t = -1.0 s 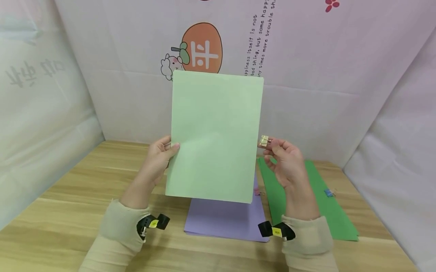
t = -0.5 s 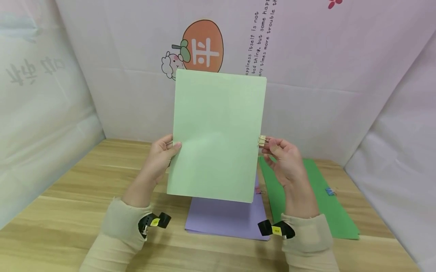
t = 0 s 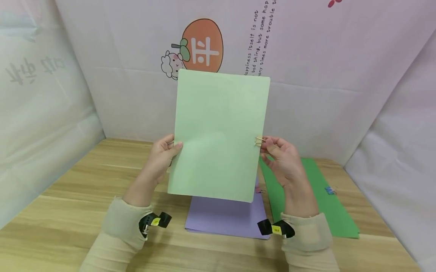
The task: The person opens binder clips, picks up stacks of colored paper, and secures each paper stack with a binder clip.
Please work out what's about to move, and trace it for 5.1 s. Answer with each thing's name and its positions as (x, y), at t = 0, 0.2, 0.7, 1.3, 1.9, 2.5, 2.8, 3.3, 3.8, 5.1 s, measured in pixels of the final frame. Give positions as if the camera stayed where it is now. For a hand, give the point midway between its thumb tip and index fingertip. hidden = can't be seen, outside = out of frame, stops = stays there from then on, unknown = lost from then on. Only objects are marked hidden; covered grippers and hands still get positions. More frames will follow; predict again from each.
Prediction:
light green paper stack: (219, 135) (219, 135) (220, 135) (210, 138) (206, 139) (200, 146) (197, 149) (185, 151) (170, 154) (153, 173)
yellow binder clip: (260, 141) (259, 141) (262, 140) (249, 144) (245, 145) (238, 149) (233, 152) (220, 153) (204, 155) (185, 166)
left hand: (186, 139) (187, 139) (188, 139) (179, 143) (176, 142) (174, 146) (172, 149) (161, 149) (146, 149) (134, 168)
right hand: (267, 139) (266, 138) (269, 138) (257, 142) (253, 143) (246, 148) (241, 151) (228, 152) (211, 156) (194, 164)

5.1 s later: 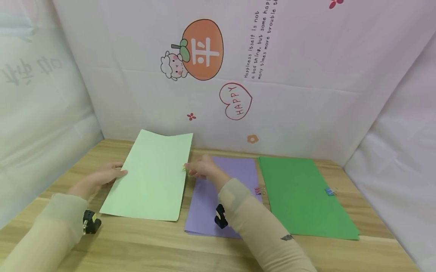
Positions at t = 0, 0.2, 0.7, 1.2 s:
light green paper stack: (153, 175) (153, 178) (153, 184) (152, 187)
yellow binder clip: (185, 167) (184, 170) (184, 176) (185, 181)
right hand: (194, 166) (197, 165) (191, 176) (192, 184)

